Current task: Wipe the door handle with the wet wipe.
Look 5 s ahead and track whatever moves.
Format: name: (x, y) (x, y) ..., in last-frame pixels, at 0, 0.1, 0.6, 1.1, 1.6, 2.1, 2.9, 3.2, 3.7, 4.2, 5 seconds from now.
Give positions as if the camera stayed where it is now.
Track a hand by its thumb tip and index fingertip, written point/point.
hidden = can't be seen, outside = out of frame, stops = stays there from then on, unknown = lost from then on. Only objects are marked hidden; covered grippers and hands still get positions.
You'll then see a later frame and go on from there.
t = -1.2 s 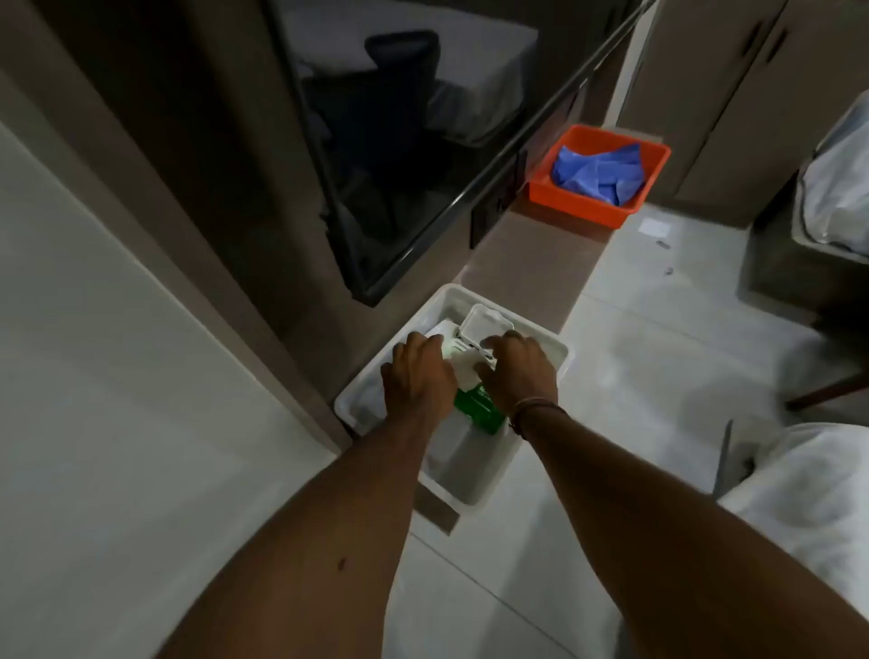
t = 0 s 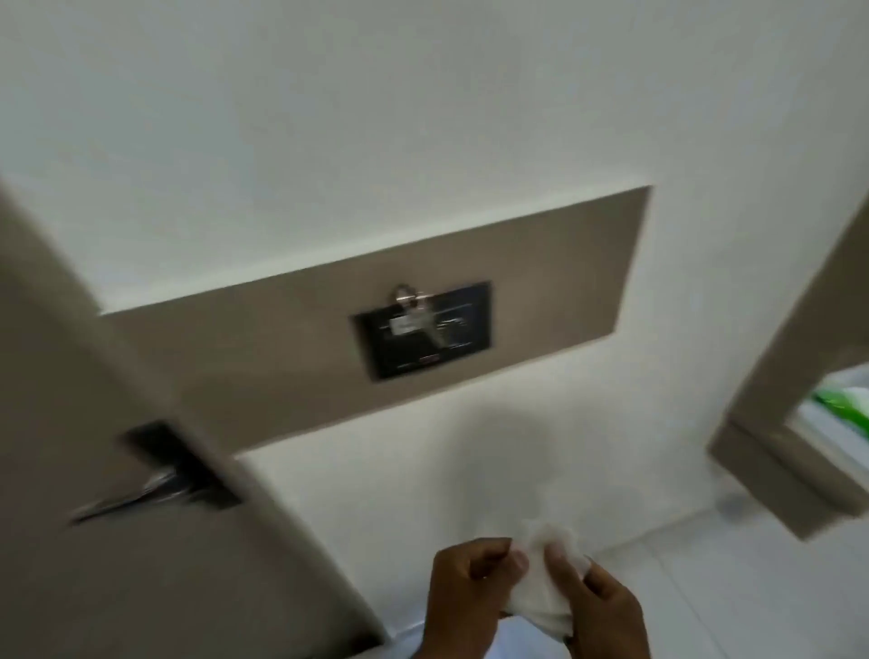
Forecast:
white wet wipe: (542, 582) (447, 599) (94, 515) (121, 496) (100, 530) (79, 538) (148, 490) (147, 491) (162, 495) (146, 486) (121, 522)
left hand: (523, 568)/(529, 560) (406, 594)/(408, 584) outside outside outside outside outside outside outside outside outside
right hand: (538, 560)/(532, 561) (422, 583)/(420, 589) (100, 495)/(89, 505) (127, 498)/(131, 483) (99, 528)/(101, 513) (85, 530)/(76, 505) (165, 512)/(148, 468) (144, 518)/(144, 476) (162, 484)/(188, 465) (180, 526)/(136, 489) (139, 528)/(111, 492)

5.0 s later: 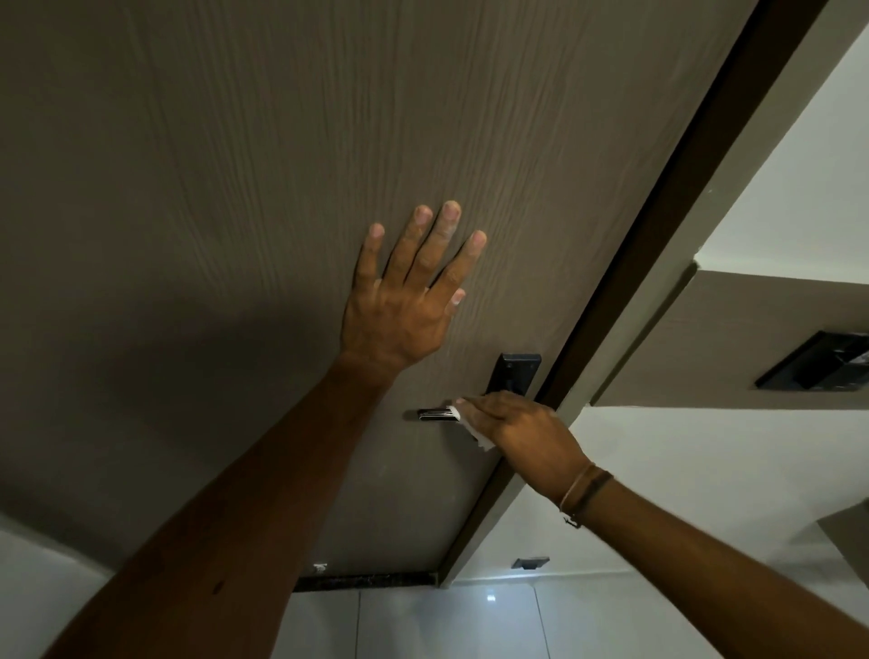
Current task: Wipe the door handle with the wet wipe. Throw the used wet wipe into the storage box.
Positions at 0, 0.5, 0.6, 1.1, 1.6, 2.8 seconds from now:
white wet wipe: (472, 427) (456, 423) (434, 424) (576, 450) (856, 549) outside
left hand: (454, 276)/(464, 226) (453, 275)/(461, 223) (451, 277)/(462, 226) (490, 309)/(505, 258) (846, 538)/(844, 530) outside
right hand: (483, 437)/(471, 399) (465, 439)/(451, 400) (450, 445)/(436, 403) (590, 444)/(585, 425) outside outside

